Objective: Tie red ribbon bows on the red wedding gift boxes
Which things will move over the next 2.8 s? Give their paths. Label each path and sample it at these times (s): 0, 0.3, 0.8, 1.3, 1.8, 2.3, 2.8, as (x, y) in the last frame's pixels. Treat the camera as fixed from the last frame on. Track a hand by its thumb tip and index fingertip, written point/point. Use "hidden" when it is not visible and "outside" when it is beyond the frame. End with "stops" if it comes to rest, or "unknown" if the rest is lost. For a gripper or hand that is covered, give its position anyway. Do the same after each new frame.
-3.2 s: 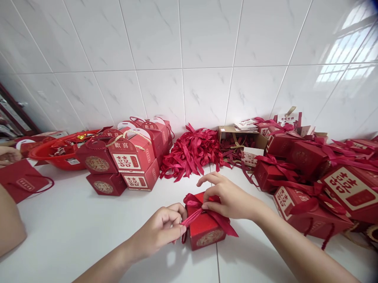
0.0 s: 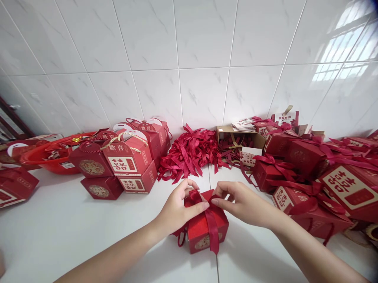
left hand: (208, 204)/(198, 193) (207, 207)/(200, 194) (192, 201)/(199, 187) (199, 192)/(202, 194) (199, 192)/(198, 197) (181, 178)/(186, 187) (181, 183)/(185, 191)
right hand: (215, 199)/(222, 206) (217, 198)/(225, 203) (218, 198)/(217, 194) (212, 207)/(204, 211) (212, 210)/(199, 220) (205, 203)/(206, 206) (208, 209)/(206, 213)

